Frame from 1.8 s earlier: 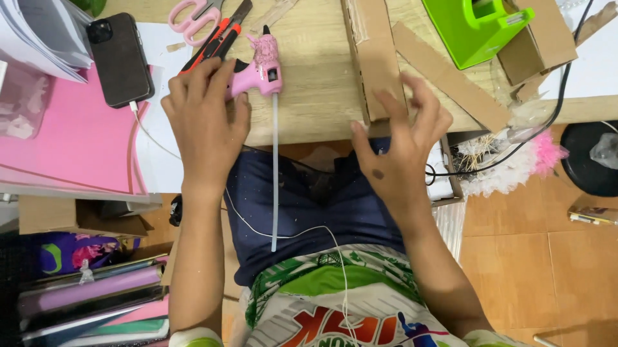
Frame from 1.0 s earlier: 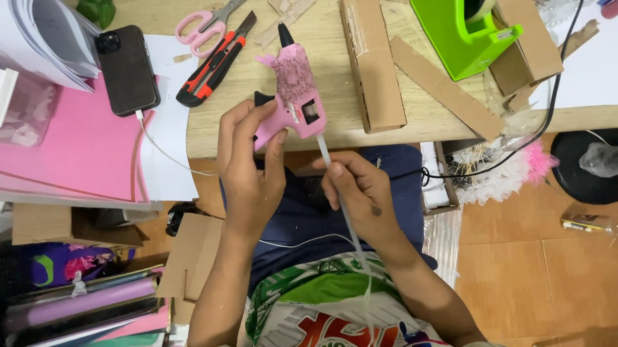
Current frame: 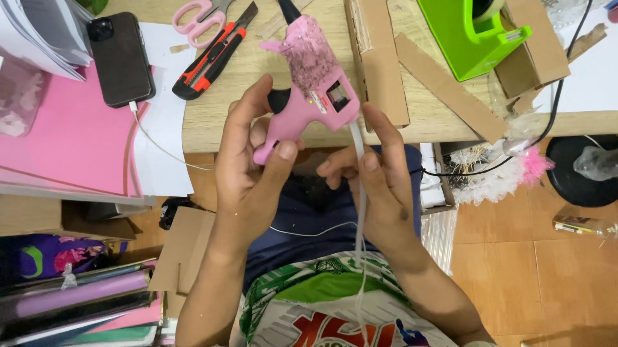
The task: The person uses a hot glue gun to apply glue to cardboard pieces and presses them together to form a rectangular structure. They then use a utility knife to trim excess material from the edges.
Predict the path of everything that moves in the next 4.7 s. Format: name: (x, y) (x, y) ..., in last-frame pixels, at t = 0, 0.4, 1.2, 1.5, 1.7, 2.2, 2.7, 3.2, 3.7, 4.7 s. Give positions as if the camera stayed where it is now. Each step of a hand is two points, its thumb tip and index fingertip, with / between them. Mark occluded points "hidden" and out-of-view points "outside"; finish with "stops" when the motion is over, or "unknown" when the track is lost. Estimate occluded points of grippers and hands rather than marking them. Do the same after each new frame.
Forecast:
pink hot glue gun: (309, 82) (283, 71) (257, 44) (324, 99) (318, 112) (340, 130) (345, 136) (333, 135) (322, 139) (298, 126)
long rectangular cardboard box: (378, 58) (378, 58) (374, 61) (366, 67) (368, 73) (362, 73) (357, 87) (354, 87) stops
left hand: (287, 140)/(267, 83) (284, 116)/(238, 53) (274, 58)/(290, 72) (329, 116)/(325, 121) (324, 130)/(309, 142) (348, 155)/(340, 148) (355, 163)/(337, 153) (342, 159)/(331, 144) (336, 157)/(301, 152) (316, 142)/(279, 148)
right hand: (369, 160)/(369, 109) (359, 131)/(351, 116) (367, 120)/(381, 85) (380, 113)/(379, 102) (386, 119)/(383, 100) (437, 112)/(419, 101) (441, 115)/(417, 105) (437, 114)/(414, 105) (432, 116)/(409, 108) (440, 120)/(416, 110)

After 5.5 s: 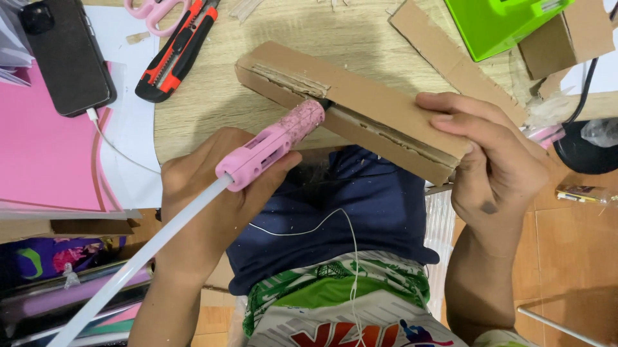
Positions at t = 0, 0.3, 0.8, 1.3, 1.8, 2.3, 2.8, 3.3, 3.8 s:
pink hot glue gun: (271, 144) (259, 135) (244, 128) (209, 107) (277, 39) (247, 89) stops
long rectangular cardboard box: (351, 111) (354, 109) (365, 113) (395, 111) (418, 64) (300, 91) (315, 102) (321, 105) (324, 118)
left hand: (294, 157)/(255, 161) (281, 145)/(244, 154) (265, 135)/(229, 142) (230, 117)/(203, 128) (266, 70)/(254, 26) (326, 151)/(306, 68) (346, 173)/(321, 88) (351, 175)/(322, 92) (334, 157)/(321, 101)
right hand: (468, 144)/(435, 121) (472, 143)/(439, 118) (486, 145)/(451, 120) (520, 149)/(495, 122) (532, 165)/(508, 130) (397, 183)/(427, 138) (387, 210)/(383, 151) (380, 190)/(385, 154) (391, 226)/(375, 153)

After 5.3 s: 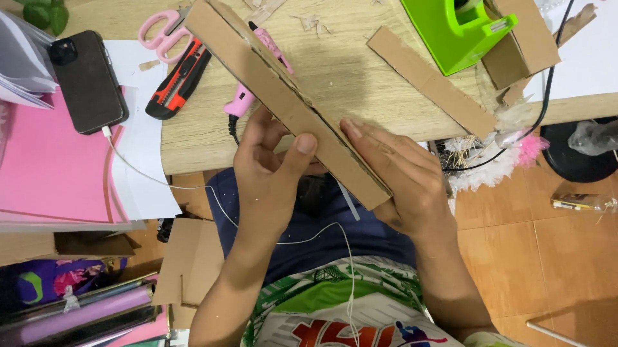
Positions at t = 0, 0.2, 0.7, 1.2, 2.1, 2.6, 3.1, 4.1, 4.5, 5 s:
pink hot glue gun: (263, 66) (263, 66) (263, 66) (262, 66) (308, 140) (315, 138) (310, 147) (276, 77) (280, 83) (280, 83)
long rectangular cardboard box: (288, 104) (286, 107) (372, 68) (352, 60) (344, 70) (342, 71) (337, 74) (342, 63) (300, 117) (297, 121)
left hand: (308, 137)/(285, 94) (303, 135)/(283, 95) (283, 111)/(273, 84) (257, 96)/(245, 63) (314, 162)/(324, 148) (319, 162)/(320, 140) (313, 170)/(328, 167) (274, 79)/(252, 94) (354, 166)/(352, 130) (352, 169)/(345, 139)
right hand: (373, 169)/(350, 130) (366, 166)/(345, 133) (421, 124)/(407, 102) (370, 122)/(374, 101) (370, 120)/(370, 108) (368, 122)/(369, 107) (370, 127)/(363, 107) (393, 105)/(386, 99) (407, 209)/(394, 180) (388, 190)/(382, 187)

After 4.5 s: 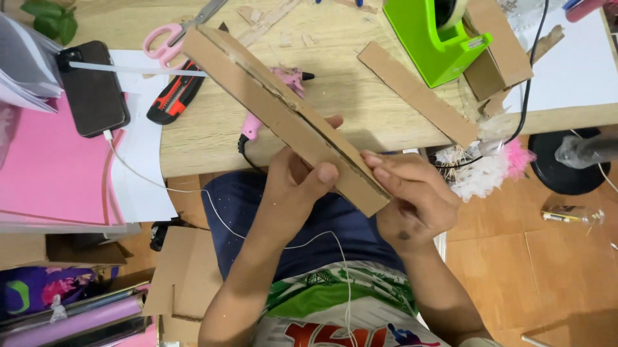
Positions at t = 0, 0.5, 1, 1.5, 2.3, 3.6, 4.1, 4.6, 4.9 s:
long rectangular cardboard box: (288, 118) (285, 121) (272, 136) (325, 166) (346, 172) (376, 278) (400, 185) (392, 158) (397, 181)
left hand: (338, 162)/(338, 132) (335, 165)/(331, 139) (285, 155)/(277, 123) (321, 188)/(300, 132) (331, 206)/(310, 152) (372, 312)/(345, 267) (320, 196)/(326, 204) (387, 126)/(382, 102) (385, 147)/(395, 133)
right hand: (385, 200)/(375, 177) (369, 184)/(363, 182) (360, 193)/(356, 184) (351, 169)/(345, 121) (346, 171)/(345, 142) (352, 295)/(386, 224) (369, 176)/(425, 143) (423, 109)/(438, 85) (471, 129)/(464, 101)

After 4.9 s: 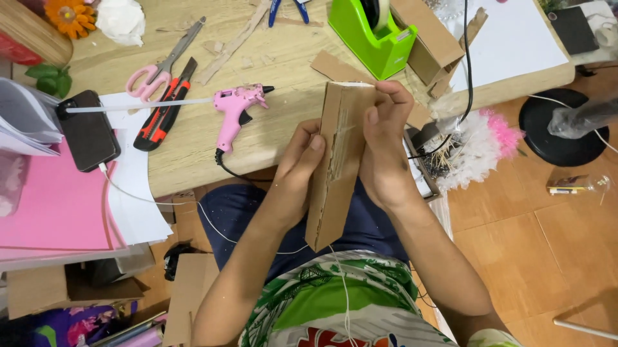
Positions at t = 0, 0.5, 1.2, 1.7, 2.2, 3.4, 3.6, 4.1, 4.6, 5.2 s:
long rectangular cardboard box: (338, 162) (276, 159) (297, 172) (306, 177) (287, 174) (162, 211) (167, 209) (174, 177) (175, 173) (169, 176)
blue-handled flush cutters: (289, 8) (289, 8) (289, 8) (289, 8) (289, 8) (289, 8) outside (263, 191) (271, 206) (275, 202)
left hand: (320, 134)/(335, 123) (266, 139)/(259, 120) (293, 157)/(266, 133) (306, 162)/(283, 135) (285, 158)/(265, 135) (112, 204)/(139, 185) (112, 203)/(141, 174) (149, 185)/(140, 160) (182, 190)/(149, 176) (192, 195)/(147, 184)
right hand: (379, 106)/(379, 85) (493, 141)/(490, 127) (333, 173)/(328, 156) (322, 177)/(320, 177) (330, 158)/(319, 170) (260, 14)/outside (269, 18)/outside (261, 224)/(250, 168) (258, 226)/(261, 176) (260, 215)/(262, 178)

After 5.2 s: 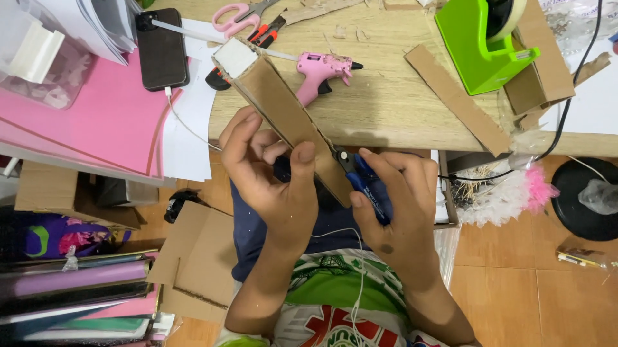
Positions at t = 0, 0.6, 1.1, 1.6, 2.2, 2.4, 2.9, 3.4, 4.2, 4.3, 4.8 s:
long rectangular cardboard box: (286, 120) (292, 120) (305, 127) (307, 126) (309, 126) (310, 128) (315, 135) (306, 126) (308, 126) (309, 126) (316, 130)
blue-handled flush cutters: (363, 181) (359, 176) (367, 171) (367, 170) (366, 169) (365, 174) (365, 173) (371, 174) (371, 178) stops
left hand: (303, 148)/(259, 121) (316, 151)/(265, 123) (334, 157)/(277, 129) (332, 149)/(279, 120) (334, 152)/(281, 122) (331, 155)/(283, 123) (319, 140)/(280, 109) (322, 143)/(276, 114) (332, 147)/(281, 118) (333, 147)/(283, 117) (333, 142)/(273, 99)
right hand: (355, 190)/(363, 153) (358, 192)/(362, 154) (366, 182)/(365, 162) (369, 179)/(361, 151) (367, 180)/(361, 157) (364, 184)/(359, 163) (384, 166)/(346, 163) (370, 183)/(362, 157) (365, 184)/(369, 167) (367, 184)/(365, 170) (384, 178)/(361, 166)

